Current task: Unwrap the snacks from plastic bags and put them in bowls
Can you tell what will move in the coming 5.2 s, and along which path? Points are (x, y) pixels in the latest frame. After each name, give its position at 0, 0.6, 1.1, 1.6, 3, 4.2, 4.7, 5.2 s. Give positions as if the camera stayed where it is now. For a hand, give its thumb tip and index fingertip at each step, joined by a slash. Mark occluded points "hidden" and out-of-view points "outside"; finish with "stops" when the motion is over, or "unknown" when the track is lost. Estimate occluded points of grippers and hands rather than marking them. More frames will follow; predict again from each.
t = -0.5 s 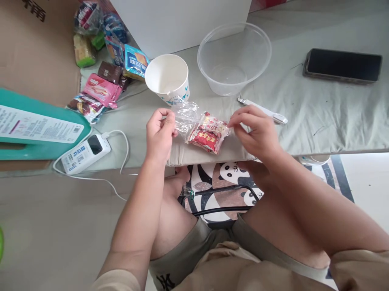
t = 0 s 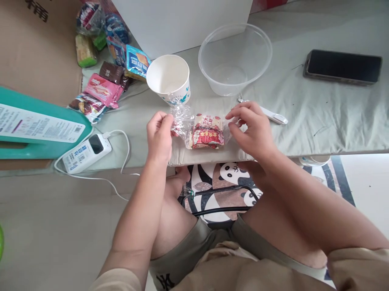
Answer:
clear plastic wrap: (194, 128) (201, 123) (203, 125) (195, 130) (194, 132) (192, 143) (191, 143) (194, 129)
bunch of red snack packets: (207, 132) (213, 124) (212, 125) (205, 127) (210, 113) (214, 115) (229, 101) (225, 58)
left hand: (175, 114)/(168, 125) (163, 123)/(153, 113) (173, 111)/(170, 116) (154, 106)/(149, 115) (176, 115)/(173, 127) (165, 117)/(163, 138) (151, 112)/(152, 137) (149, 109)/(154, 137)
right hand: (231, 125)/(224, 122) (249, 122)/(242, 107) (241, 120)/(236, 109) (238, 117)/(236, 108) (224, 135)/(223, 138) (212, 133)/(203, 109) (243, 91)/(228, 95) unknown

